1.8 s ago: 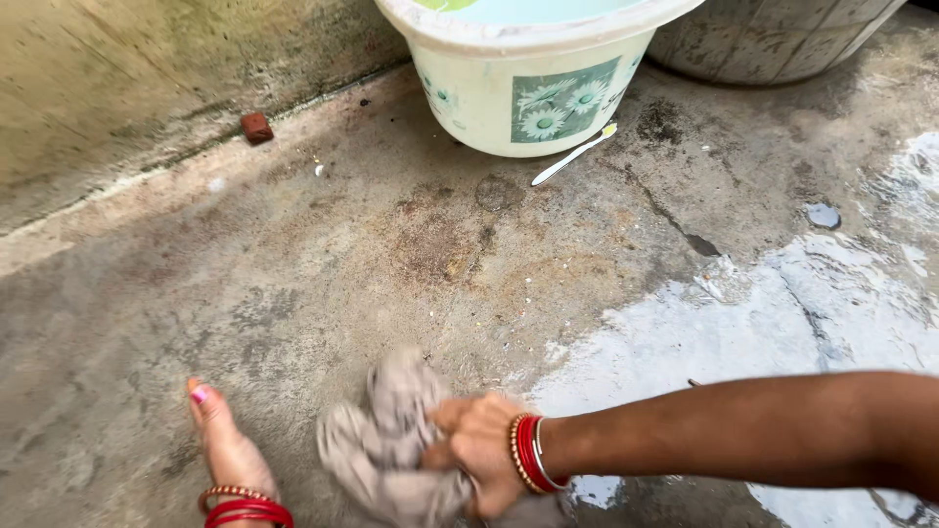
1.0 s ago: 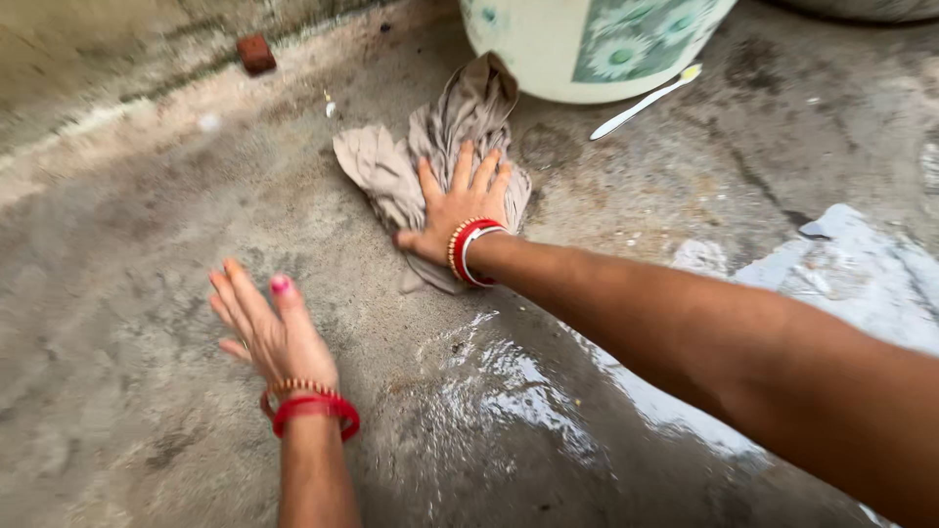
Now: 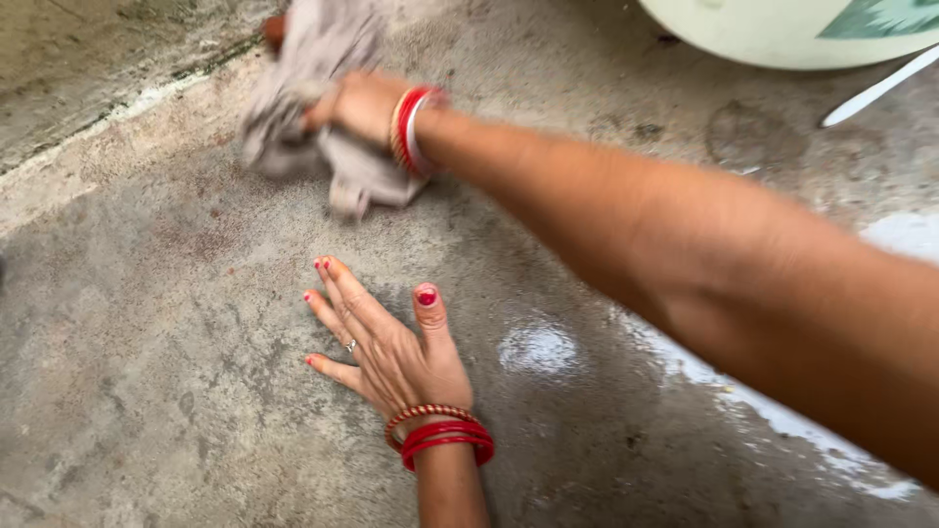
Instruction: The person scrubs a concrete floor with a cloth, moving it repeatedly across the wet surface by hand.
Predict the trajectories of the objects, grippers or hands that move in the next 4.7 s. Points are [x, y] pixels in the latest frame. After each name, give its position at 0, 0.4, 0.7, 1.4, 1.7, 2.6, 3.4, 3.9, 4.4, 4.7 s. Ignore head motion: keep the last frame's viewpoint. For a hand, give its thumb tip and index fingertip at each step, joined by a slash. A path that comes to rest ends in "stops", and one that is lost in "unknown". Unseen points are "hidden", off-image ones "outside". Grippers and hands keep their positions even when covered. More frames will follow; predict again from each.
grey-beige cloth: [330, 110] [346, 307] [462, 478] [524, 269] [498, 220] [259, 512] [491, 358] [539, 325] [566, 330] [555, 334]
left hand: [425, 286]/[323, 266] [413, 325]/[333, 326] outside outside outside/[268, 517] outside outside/[299, 516] [543, 307]/[478, 269] [513, 298]/[461, 284] [507, 316]/[454, 317]
right hand: [314, 124]/[318, 122] [366, 290]/[363, 292] [458, 435]/[453, 436] [500, 295]/[468, 199] [469, 289]/[452, 180] outside [536, 410]/[498, 340] [599, 441]/[578, 350] [615, 431]/[571, 338] [607, 437]/[574, 340]

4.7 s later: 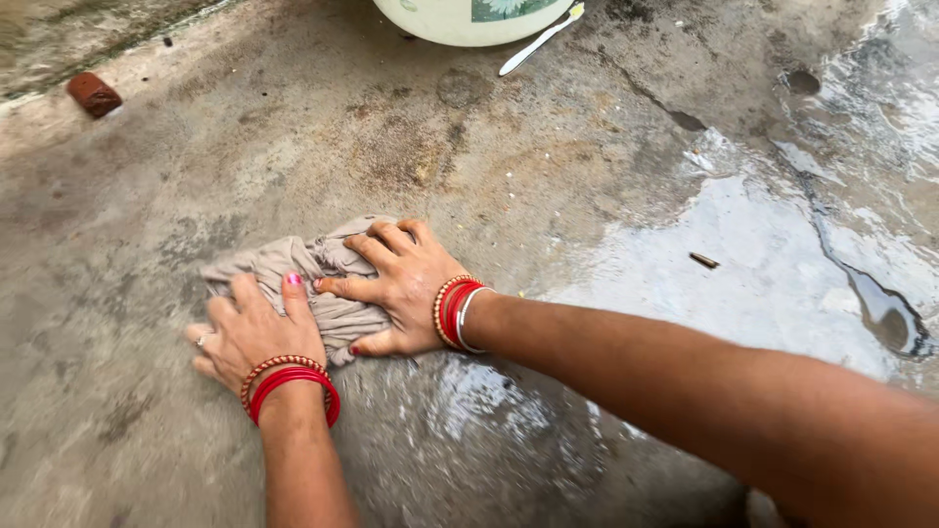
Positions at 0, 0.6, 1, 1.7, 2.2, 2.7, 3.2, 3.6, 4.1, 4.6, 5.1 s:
grey-beige cloth: [326, 286] [505, 471] [426, 340] [374, 268] [478, 280] [502, 452] [459, 388] [425, 313] [439, 371] [428, 454] [412, 417]
left hand: [296, 280]/[255, 287] [464, 454]/[439, 461] [406, 327]/[332, 321] [386, 245]/[319, 217] [533, 292]/[475, 240] [538, 523]/[486, 411] [449, 408]/[369, 331] [409, 311]/[337, 260] [423, 455]/[373, 401] [425, 523]/[322, 482] [397, 477]/[314, 431]
right hand: [356, 352]/[322, 282] [576, 505]/[510, 470] [505, 363]/[418, 314] [416, 302]/[339, 224] [524, 328]/[488, 239] outside/[520, 410] [455, 440]/[374, 336] [400, 343]/[337, 260] [429, 467]/[376, 375] [444, 525]/[335, 465] [412, 473]/[363, 397]

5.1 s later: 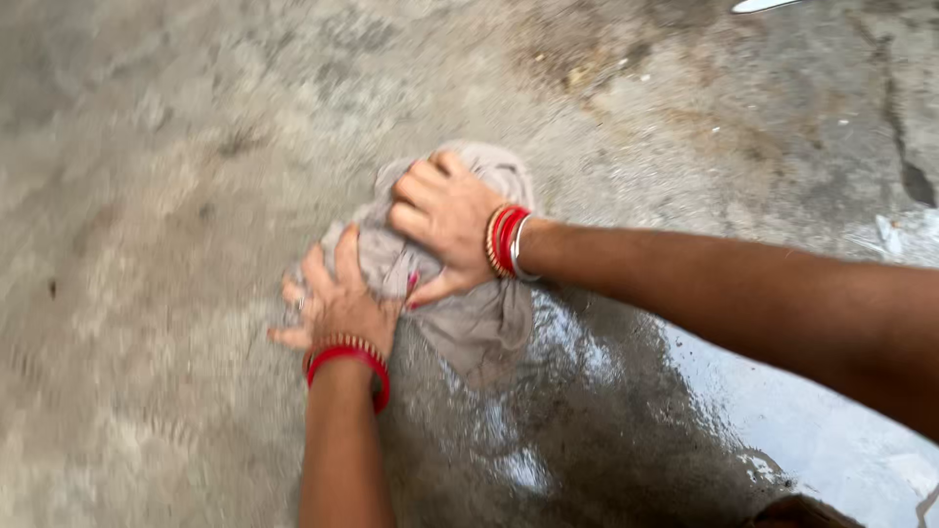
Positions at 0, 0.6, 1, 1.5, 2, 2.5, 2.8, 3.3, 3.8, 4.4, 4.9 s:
grey-beige cloth: [437, 264] [450, 282] [483, 484] outside outside outside outside outside outside outside outside
left hand: [399, 307]/[349, 230] [438, 315]/[402, 252] outside/[432, 474] outside outside outside outside outside outside outside outside
right hand: [414, 307]/[403, 219] [443, 317]/[434, 228] outside/[466, 461] outside outside outside outside outside outside outside outside

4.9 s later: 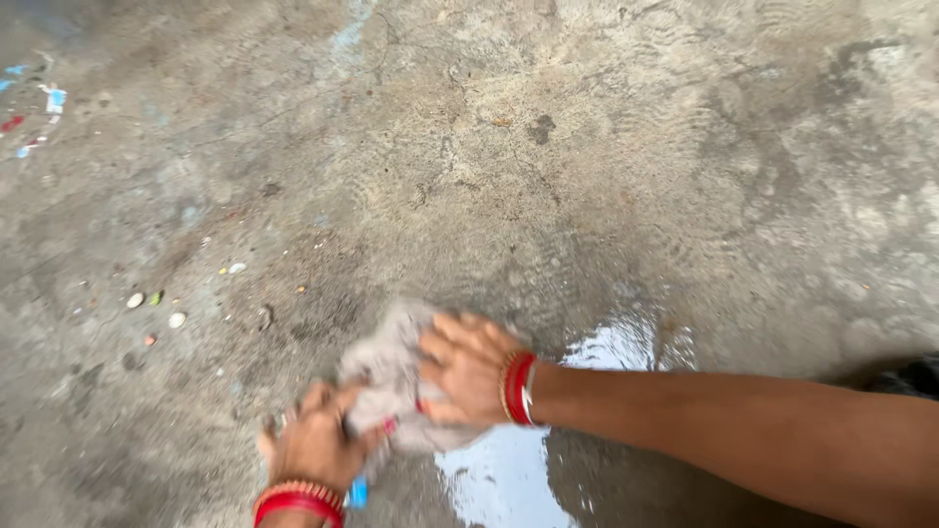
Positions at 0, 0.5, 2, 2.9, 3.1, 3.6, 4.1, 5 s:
grey-beige cloth: [411, 381] [388, 280] [350, 394] [340, 304] [224, 363] [211, 507] [284, 498] [249, 354]
left hand: [385, 433]/[367, 389] [242, 481]/[228, 456] [230, 504]/[165, 504] [139, 518]/outside [142, 518]/outside outside outside outside
right hand: [426, 412]/[444, 373] [415, 198]/[435, 232] [340, 242]/[307, 247] [233, 250]/[251, 243] [127, 352]/[106, 318] outside [287, 417]/[299, 428] [136, 338]/[190, 304]

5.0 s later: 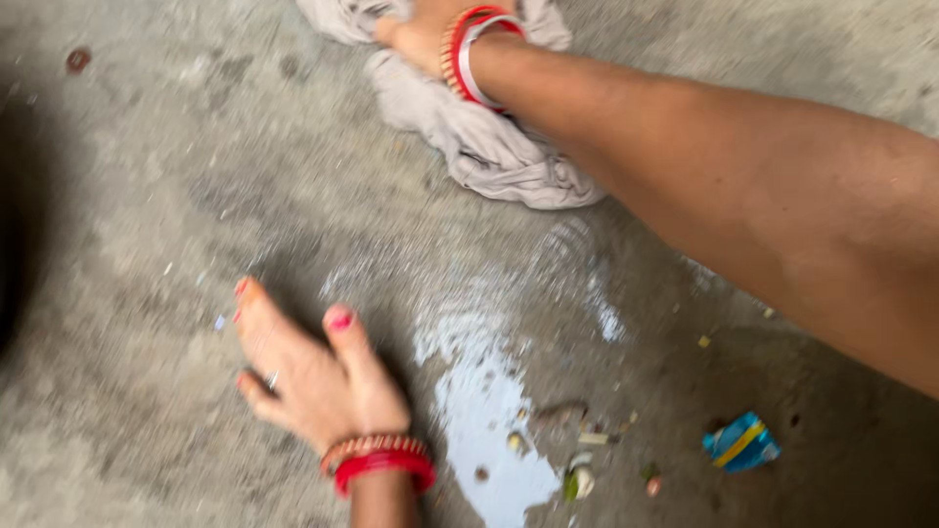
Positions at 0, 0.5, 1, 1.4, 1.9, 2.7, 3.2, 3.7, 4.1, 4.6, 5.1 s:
grey-beige cloth: [462, 110] [343, 407] outside [519, 188] [598, 185] [625, 168] [739, 445] outside [829, 13] outside [853, 208]
left hand: [337, 304]/[242, 285] [9, 433]/outside outside/[153, 235] [204, 156]/[246, 143] [439, 17]/[376, 4] [553, 126]/[524, 74] [652, 363]/[614, 395] outside [813, 67]/[730, 18] [848, 9]/outside [804, 278]/[739, 249]
right hand: [370, 32]/[420, 21] [309, 478]/[281, 454] outside [531, 222]/[466, 119] [596, 205]/[557, 98] [610, 173]/[583, 99] [760, 437]/[689, 402] outside [849, 61]/outside [928, 15]/outside [914, 304]/[884, 272]

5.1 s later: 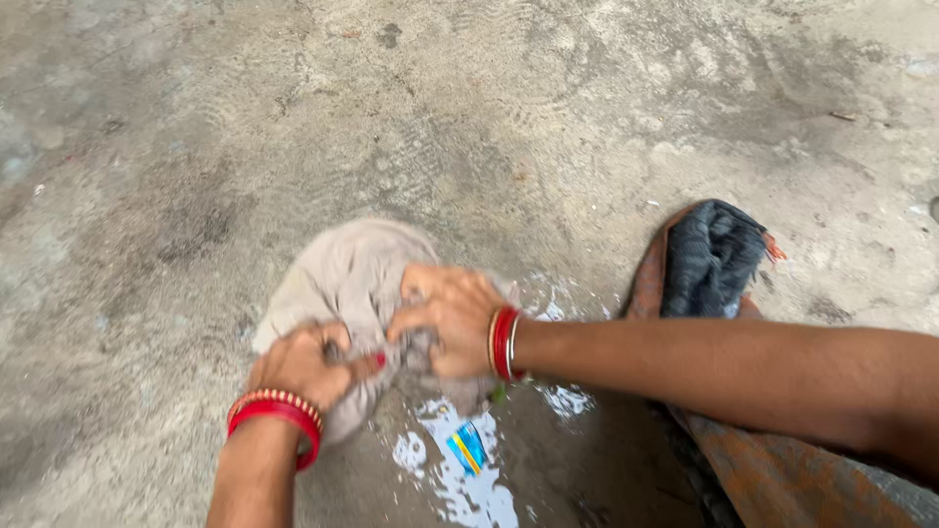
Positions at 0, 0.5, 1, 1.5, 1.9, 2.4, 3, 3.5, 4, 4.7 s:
grey-beige cloth: [370, 315] [297, 421] [353, 258] [298, 187] [301, 199] [98, 499] [198, 400] [406, 94] [412, 78] [449, 172]
left hand: [381, 366]/[342, 369] [221, 438]/[219, 444] [368, 269]/[318, 245] [309, 179]/[264, 161] [327, 207]/[270, 201] [125, 491]/outside [253, 390]/[198, 393] [445, 101]/[424, 88] [448, 104]/[431, 89] [469, 226]/[431, 201]
right hand: [426, 352]/[398, 345] [365, 363]/[305, 370] [425, 275]/[374, 252] [358, 175]/[316, 151] [371, 192]/[352, 143] [210, 516]/[146, 442] [315, 314]/[268, 312] [485, 110]/[466, 83] [481, 104]/[472, 71] [519, 239]/[505, 200]

